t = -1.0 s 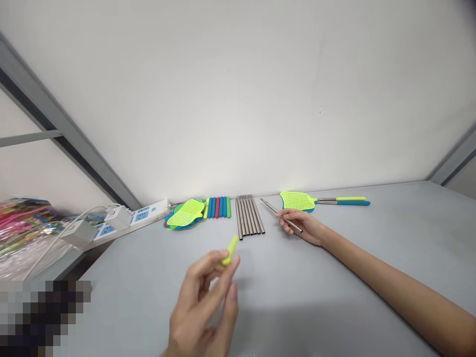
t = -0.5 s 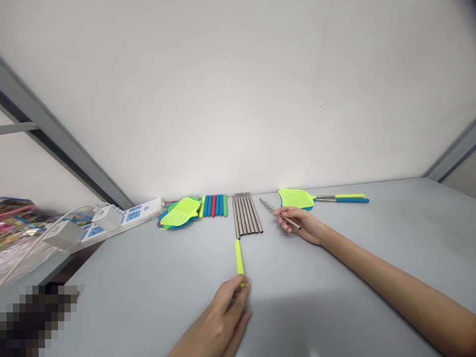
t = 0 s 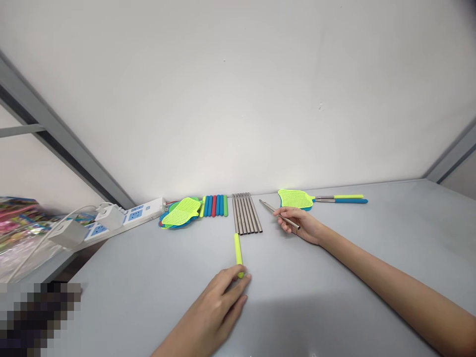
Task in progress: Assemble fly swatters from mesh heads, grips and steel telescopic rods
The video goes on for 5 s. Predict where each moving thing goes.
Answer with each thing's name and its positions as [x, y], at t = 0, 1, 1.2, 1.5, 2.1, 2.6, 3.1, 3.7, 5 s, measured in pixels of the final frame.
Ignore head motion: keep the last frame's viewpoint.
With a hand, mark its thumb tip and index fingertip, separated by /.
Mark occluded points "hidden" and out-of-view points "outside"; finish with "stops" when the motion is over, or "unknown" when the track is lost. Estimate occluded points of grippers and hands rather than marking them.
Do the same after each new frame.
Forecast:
lime green grip: [239, 255] [244, 255] [248, 263] [249, 255] [259, 252] [258, 253] [264, 254] [267, 254] [239, 238]
left hand: [241, 300]/[256, 279] [247, 281]/[256, 271] [252, 290]/[262, 280] [252, 278]/[262, 269] [263, 275]/[274, 267] [260, 273]/[270, 265] [271, 280]/[280, 268] [284, 278]/[290, 269] [259, 231]/[262, 230]

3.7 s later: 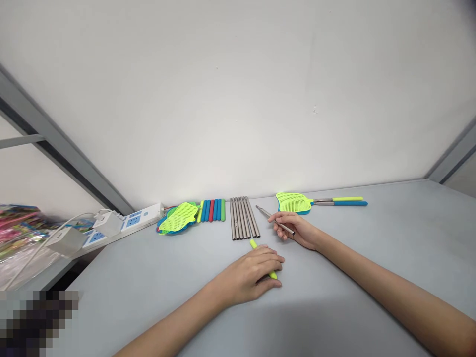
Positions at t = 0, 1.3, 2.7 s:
lime green grip: [263, 260] [236, 243] [240, 270]
steel telescopic rod: [275, 220] [275, 221] [286, 232]
left hand: [281, 285]/[287, 276] [257, 236]/[260, 235] [257, 285]/[265, 270]
right hand: [278, 222]/[271, 221] [277, 222]/[271, 221] [298, 240]/[288, 234]

